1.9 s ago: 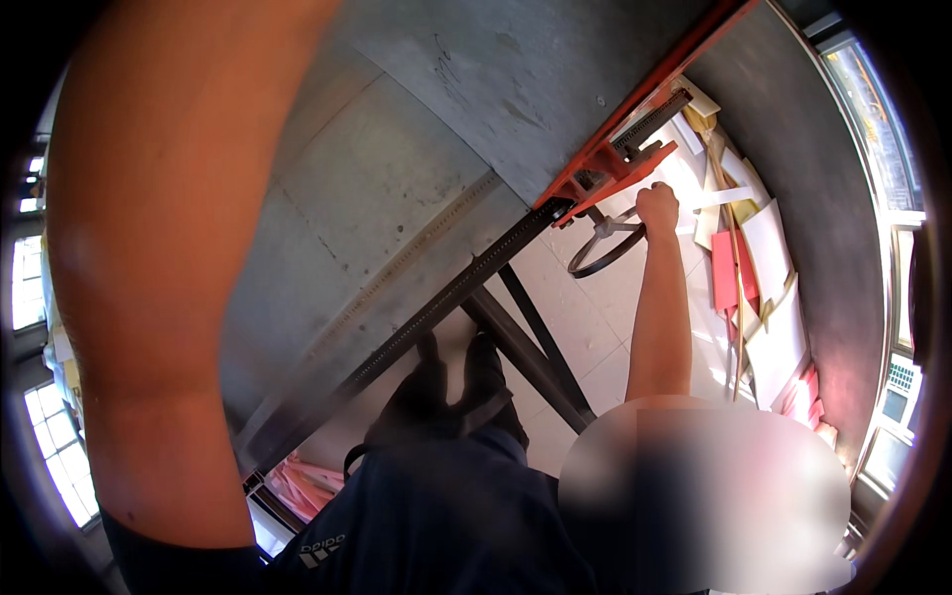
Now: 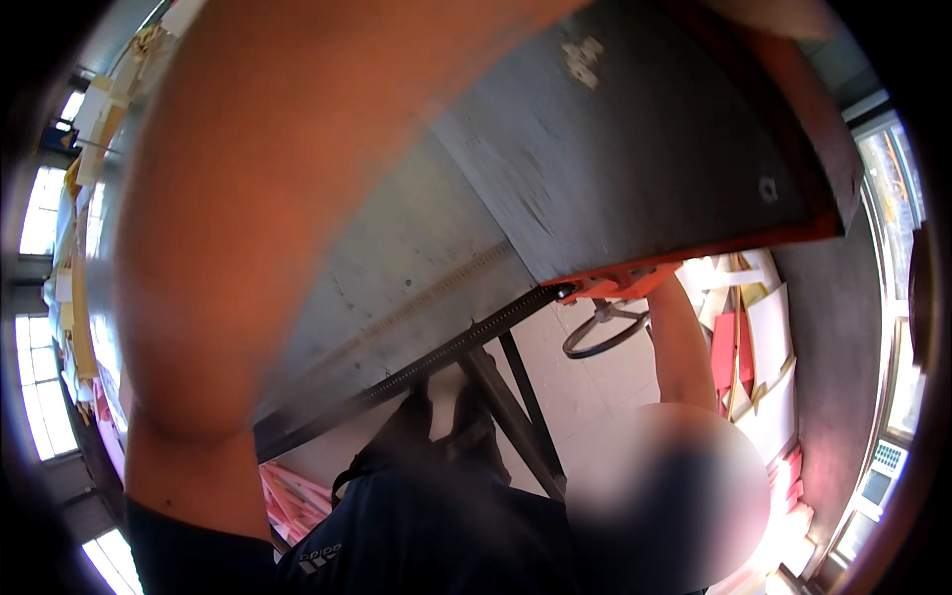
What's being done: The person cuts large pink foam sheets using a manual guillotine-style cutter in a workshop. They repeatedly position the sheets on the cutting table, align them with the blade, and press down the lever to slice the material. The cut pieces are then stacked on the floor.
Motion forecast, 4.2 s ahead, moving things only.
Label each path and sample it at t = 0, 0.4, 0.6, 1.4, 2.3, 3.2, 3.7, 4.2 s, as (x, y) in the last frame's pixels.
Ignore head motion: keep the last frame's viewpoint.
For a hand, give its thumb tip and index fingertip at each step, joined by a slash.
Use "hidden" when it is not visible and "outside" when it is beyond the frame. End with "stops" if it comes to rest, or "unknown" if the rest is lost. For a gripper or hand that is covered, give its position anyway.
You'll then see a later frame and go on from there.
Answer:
large pink foam sheet: hidden (160, 395) (160, 395) (160, 395) (207, 326) (301, 232) (309, 232) (310, 234)
metal handwheel: (607, 330) (611, 333) (613, 320) hidden hidden (607, 309) stops
left hand: (795, 30)/outside (833, 121)/(787, 54) (803, 77)/(755, 26) (255, 444)/(254, 443) (194, 464)/(198, 449) (227, 390)/(232, 383) (211, 386)/(217, 381) (213, 388)/(218, 382)
right hand: (634, 236)/(648, 236) (639, 228)/(650, 231) (640, 222)/(649, 225) (301, 372)/(307, 373) (183, 316)/(196, 302) (382, 274)/(393, 268) (387, 275)/(396, 274) (395, 279)/(405, 277)

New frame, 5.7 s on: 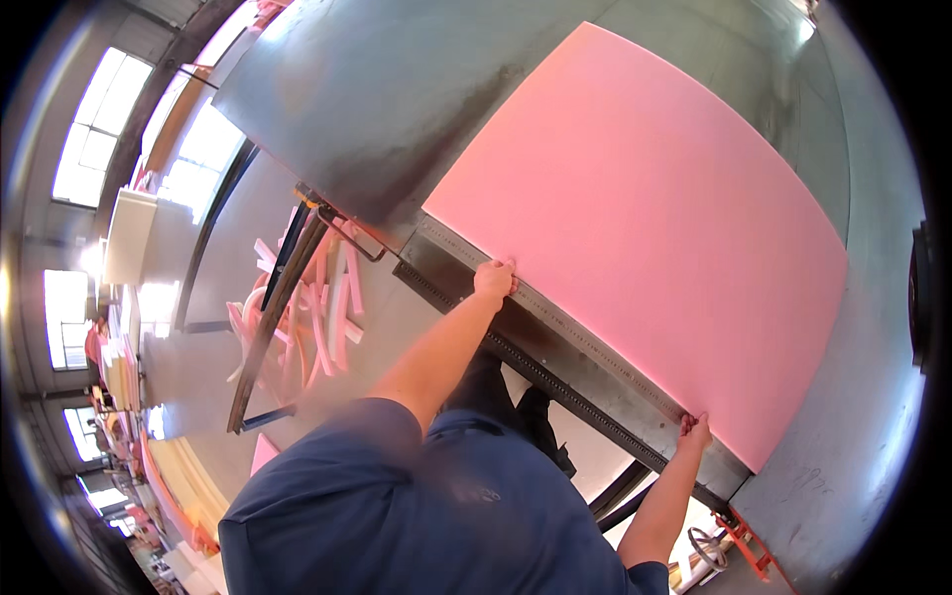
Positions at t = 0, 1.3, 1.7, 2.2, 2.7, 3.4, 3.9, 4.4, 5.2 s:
large pink foam sheet: (662, 223) (663, 230) (691, 264) (696, 271) (701, 263) (670, 231) (670, 213) (618, 209) (635, 232)
left hand: (513, 261)/(514, 271) (511, 260)/(513, 271) (491, 246)/(489, 256) (486, 236)/(485, 245) (478, 237)/(475, 247) (523, 114)/(518, 108) (508, 132)/(513, 127) (459, 195)/(470, 187) (472, 158)/(480, 146)
right hand: (708, 409)/(696, 414) (700, 411)/(692, 415) (693, 405)/(686, 405) (688, 406)/(681, 404) (691, 407)/(682, 407) (588, 341)/(618, 334) (595, 337)/(623, 335) (509, 310)/(539, 302) (519, 272)/(548, 263)

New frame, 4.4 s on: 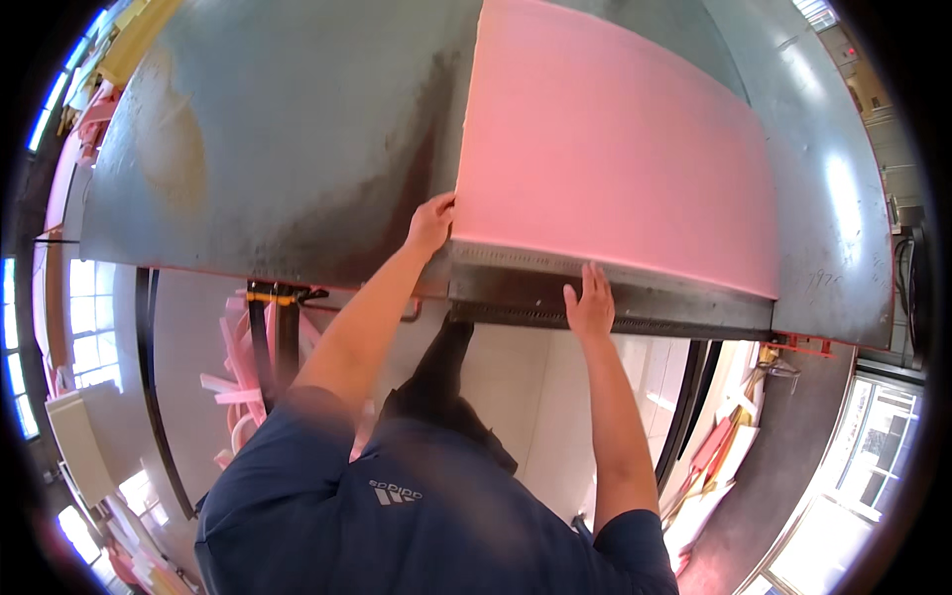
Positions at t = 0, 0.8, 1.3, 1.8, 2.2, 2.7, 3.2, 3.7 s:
large pink foam sheet: (625, 156) (629, 168) (632, 173) (636, 151) (620, 156) (619, 164) (633, 139) (647, 148)
sliding metal cutting table: (416, 59) (416, 59) (416, 59) (416, 59) (416, 59) (436, 71) outside outside
left hand: (454, 210)/(458, 197) (449, 166)/(447, 151) (441, 173)/(443, 159) (463, 176)/(466, 165) (469, 176)/(474, 160) (464, 170)/(467, 156) (472, 177)/(475, 162) (472, 178)/(476, 164)
right hand: (571, 287)/(590, 266) (554, 250)/(572, 229) (550, 253)/(572, 232) (557, 266)/(579, 246) (568, 264)/(589, 243) (568, 260)/(589, 238) (569, 266)/(593, 244) (568, 267)/(591, 245)

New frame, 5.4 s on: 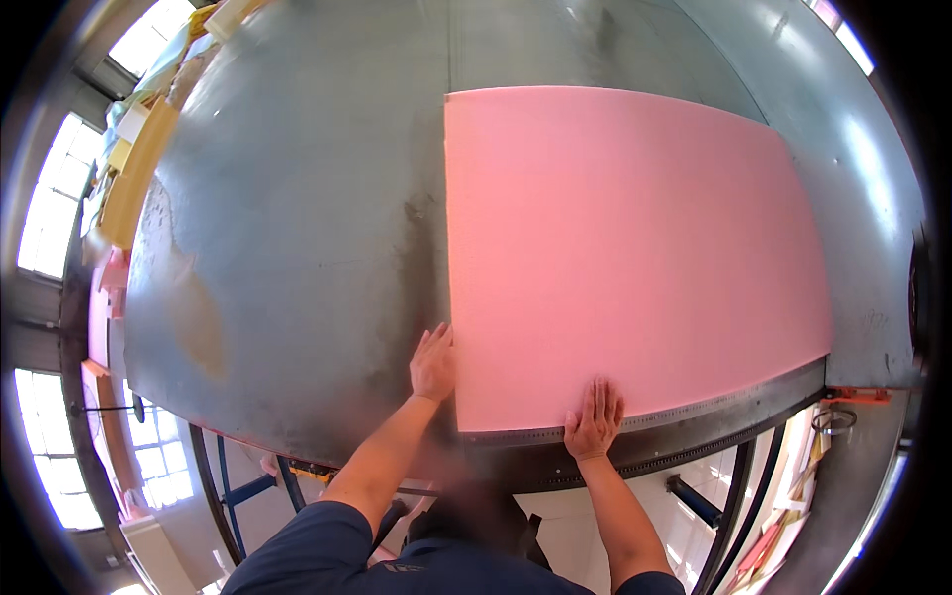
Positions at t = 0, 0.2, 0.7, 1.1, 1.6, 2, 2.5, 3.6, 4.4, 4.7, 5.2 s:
large pink foam sheet: (640, 250) (637, 252) (635, 239) (628, 226) (623, 236) (623, 242) (623, 247) (628, 261) (622, 277) (627, 283) (638, 286)
thin pink foam strip: hidden hidden hidden hidden hidden hidden hidden (441, 175) (438, 198) (441, 205) (442, 219)
sliding metal cutting table: (424, 134) (425, 132) (414, 129) (410, 121) (409, 132) (402, 141) (395, 142) (379, 141) (382, 121) (392, 116) (400, 102)
left hand: (450, 348)/(452, 330) (452, 346)/(451, 328) (442, 329)/(443, 311) (435, 309)/(435, 292) (431, 300)/(432, 284) (426, 291)/(426, 278) (419, 279)/(420, 266) (411, 261)/(412, 245) (421, 250)/(426, 230) (420, 248)/(429, 229) (434, 241)/(431, 223)
right hand: (574, 412)/(595, 384) (576, 411)/(596, 383) (568, 398)/(591, 369) (563, 383)/(587, 353) (562, 377)/(585, 348) (565, 372)/(589, 343) (564, 366)/(589, 336) (562, 353)/(587, 325) (565, 340)/(589, 315) (566, 335)/(592, 311) (568, 332)/(596, 308)

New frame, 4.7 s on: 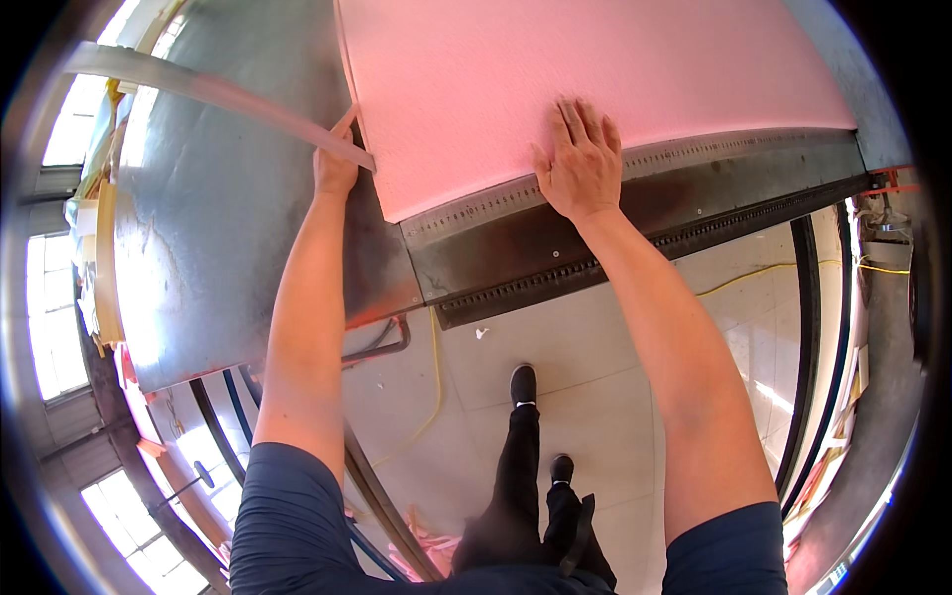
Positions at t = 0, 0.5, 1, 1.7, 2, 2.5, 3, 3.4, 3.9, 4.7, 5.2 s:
large pink foam sheet: (580, 57) (600, 62) (612, 61) outside outside outside outside outside outside hidden hidden
thin pink foam strip: (350, 82) (355, 94) (275, 223) (303, 222) (303, 226) (299, 209) (305, 195) (263, 308) (261, 576) hidden hidden
sliding metal cutting table: (283, 42) (285, 25) (271, 26) (242, 108) (258, 126) (256, 107) (239, 68) (240, 38) (180, 47) stops
left hand: (345, 134)/(350, 114) (354, 118)/(349, 107) (272, 283)/(266, 274) (357, 290)/(352, 303) (358, 291)/(353, 304) (359, 300)/(351, 313) (358, 298)/(352, 312) (271, 442)/(272, 437) outside (323, 345)/(312, 285) (129, 396)/(128, 385)
right hand: (537, 145)/(556, 106) (537, 140)/(559, 102) (541, 141)/(565, 102) (554, 85)/(567, 57) (554, 89)/(567, 58) (551, 102)/(563, 71) (548, 108)/(557, 77) (547, 88)/(557, 59) (561, 47)/(567, 65) (392, 170)/(388, 182) (827, 232)/(788, 201)

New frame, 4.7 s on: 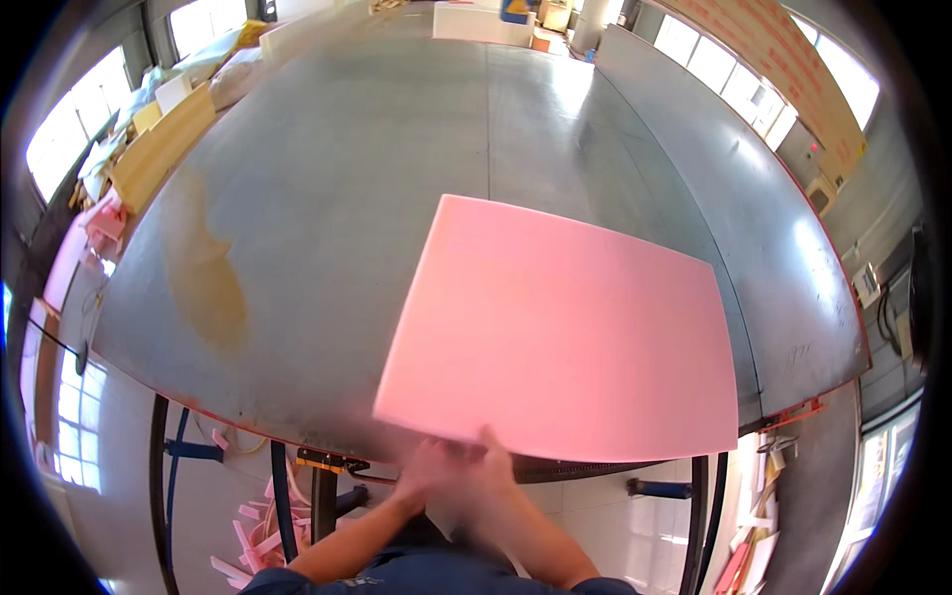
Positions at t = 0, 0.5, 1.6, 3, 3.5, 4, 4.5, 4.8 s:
large pink foam sheet: (565, 327) (462, 429) (201, 404) (247, 463) hidden hidden hidden hidden
left hand: (441, 473)/(427, 444) (319, 451)/(312, 442) (225, 456)/(230, 450) (397, 525)/(386, 507) outside unknown
right hand: (486, 429)/(481, 430) (634, 488)/(622, 473) (399, 511)/(400, 517) outside/(516, 589) outside outside outside outside

